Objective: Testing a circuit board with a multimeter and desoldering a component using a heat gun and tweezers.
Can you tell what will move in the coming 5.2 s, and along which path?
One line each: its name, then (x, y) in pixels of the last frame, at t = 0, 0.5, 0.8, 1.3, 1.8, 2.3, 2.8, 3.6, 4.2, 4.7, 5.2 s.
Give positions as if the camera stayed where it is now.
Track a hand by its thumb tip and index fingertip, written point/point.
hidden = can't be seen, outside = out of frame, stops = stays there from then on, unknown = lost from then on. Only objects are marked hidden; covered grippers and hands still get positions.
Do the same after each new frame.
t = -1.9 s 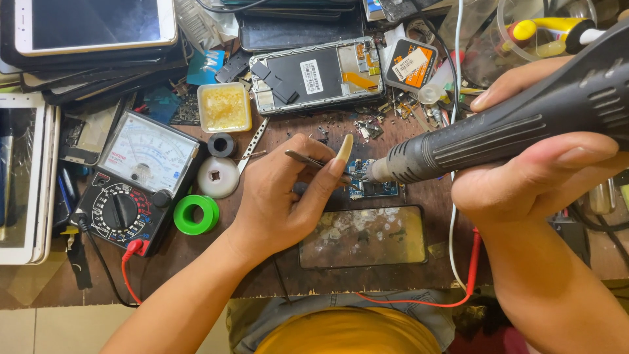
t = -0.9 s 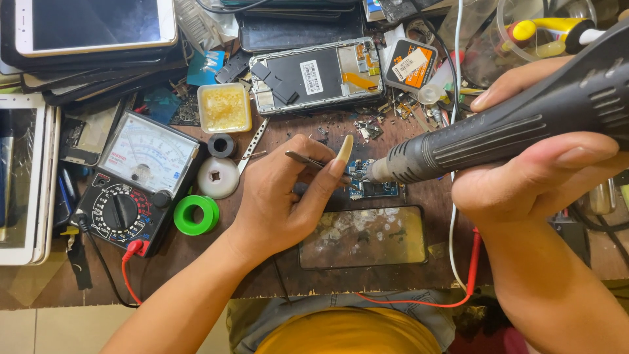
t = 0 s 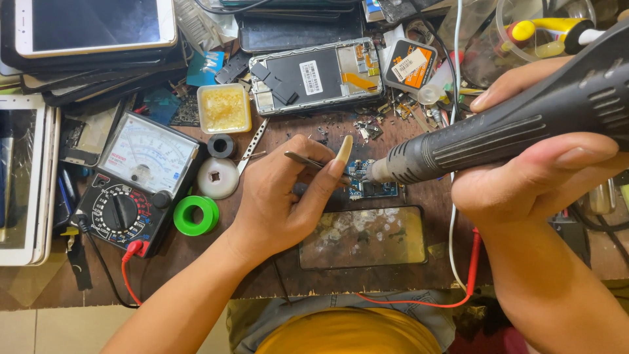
right hand: (578, 135)/(603, 71) (578, 134)/(569, 110) (577, 135)/(581, 94) (578, 134)/(584, 94) (576, 137)/(579, 95) (579, 135)/(589, 84) (578, 133)/(590, 83) (577, 134)/(583, 93) (578, 134)/(585, 92) (580, 135)/(576, 101) (585, 133)/(593, 77)

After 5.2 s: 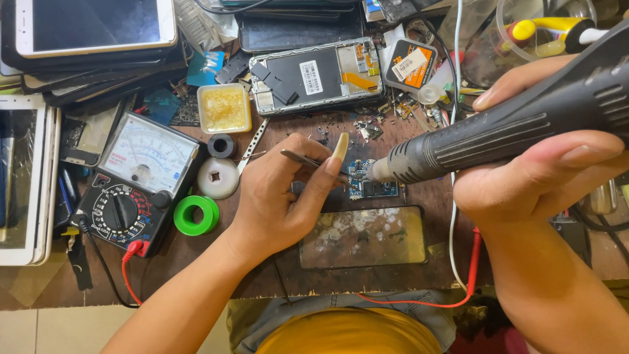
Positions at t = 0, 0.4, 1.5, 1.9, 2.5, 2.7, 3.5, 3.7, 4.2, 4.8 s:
black heat gun: (513, 127) (513, 126) (514, 127) (513, 127) (513, 127) (513, 126) (506, 128) (502, 123) (481, 130) (484, 132)
metal tweezers: (316, 165) (317, 166) (316, 165) (317, 166) (318, 166) (317, 166) (293, 160) (306, 161) (311, 160) (314, 162)
left hand: (334, 163)/(328, 165) (334, 163)/(329, 165) (334, 162)/(329, 164) (337, 164)/(331, 165) (337, 164)/(331, 165) (336, 164)/(332, 165) (311, 154)/(311, 159) (320, 156)/(320, 160) (325, 154)/(327, 157) (328, 156)/(329, 158)
right hand: (585, 132)/(593, 77) (584, 130)/(603, 69) (581, 130)/(580, 90) (580, 130)/(585, 87) (578, 130)/(579, 95) (582, 128)/(588, 84) (589, 127)/(553, 106) (586, 127)/(549, 102) (574, 128)/(501, 119) (576, 131)/(501, 120)

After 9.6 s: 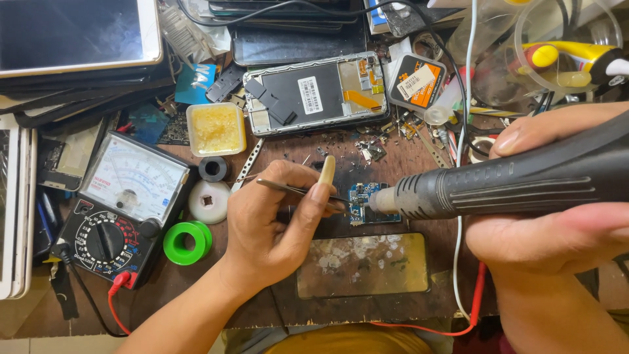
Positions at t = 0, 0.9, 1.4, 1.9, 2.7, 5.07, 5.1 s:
black heat gun: (509, 183) (508, 181) (508, 181) (509, 181) (511, 182) (545, 181) (538, 183)
left hand: (321, 190)/(321, 190) (329, 192)/(330, 191) (328, 192)/(330, 191) (329, 191)/(331, 192) (328, 191)/(329, 191) (317, 200)/(312, 202) (317, 200)/(313, 202)
right hand: outside/(520, 170) outside/(518, 171) outside/(516, 170) outside/(517, 165) outside/(518, 167) outside outside/(628, 157)

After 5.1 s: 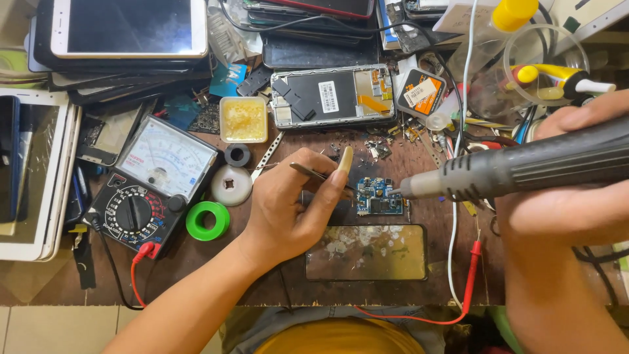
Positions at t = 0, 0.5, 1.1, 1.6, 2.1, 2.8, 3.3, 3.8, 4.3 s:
black heat gun: (521, 168) (512, 189) (546, 201) (563, 177) (557, 170) (537, 171) stops
metal tweezers: (323, 178) (314, 173) (311, 161) (357, 202) (355, 195) (358, 202) (357, 204) stops
left hand: (338, 175)/(333, 178) (326, 168)/(328, 167) (310, 156)/(305, 153) (367, 207)/(370, 193) (359, 195)/(365, 188) (366, 203)/(369, 193) (369, 207)/(375, 196) (373, 211)/(379, 198) (377, 212)/(381, 195)
right hand: outside/(591, 149) (598, 155)/(608, 176) outside/(622, 192) outside/(568, 163) (610, 168)/(561, 161) (613, 170)/(538, 166) (611, 167)/(539, 172) stops

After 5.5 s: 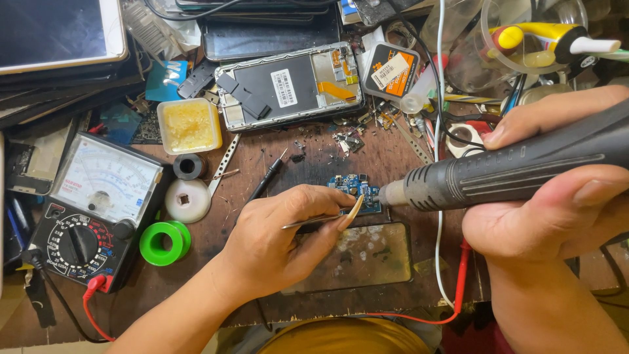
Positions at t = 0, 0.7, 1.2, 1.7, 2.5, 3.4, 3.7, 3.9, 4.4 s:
right hand: (593, 169)/(522, 165) (600, 171)/(512, 160) (594, 170)/(513, 161) (600, 161)/(513, 162) (604, 164)/(512, 164) (592, 167)/(512, 162) (592, 162)/(509, 159) (596, 167)/(512, 163) (590, 161)/(521, 153)

